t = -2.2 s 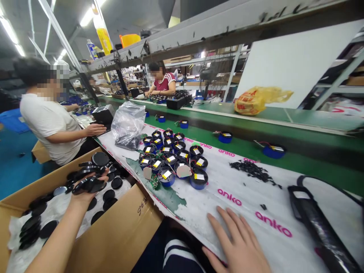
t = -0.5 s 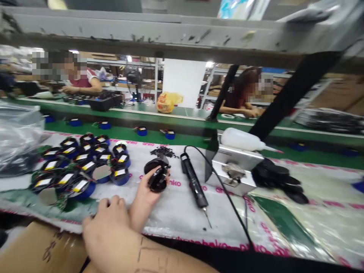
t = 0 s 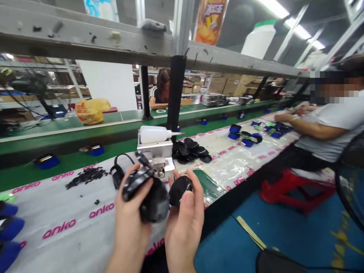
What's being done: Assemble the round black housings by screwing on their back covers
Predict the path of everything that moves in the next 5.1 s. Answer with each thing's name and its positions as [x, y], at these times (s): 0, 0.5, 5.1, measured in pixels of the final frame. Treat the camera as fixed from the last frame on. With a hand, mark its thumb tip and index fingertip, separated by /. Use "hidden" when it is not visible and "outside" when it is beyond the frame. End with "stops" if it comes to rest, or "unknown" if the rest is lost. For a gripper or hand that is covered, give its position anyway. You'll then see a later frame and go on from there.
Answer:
bunch of round black covers: [145, 190] [188, 153] hidden
single round black cover: [181, 191] [204, 154] hidden
left hand: [153, 180]/[138, 166] [192, 156]/[183, 151] unknown
right hand: [187, 190]/[188, 170] [200, 151]/[201, 147] unknown

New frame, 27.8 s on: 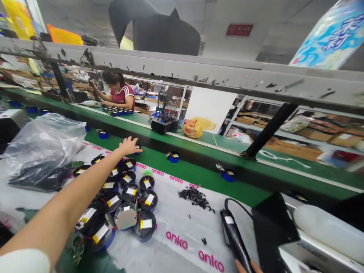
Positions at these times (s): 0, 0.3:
left hand: [142, 147]/[140, 142] [155, 148]/[151, 146]

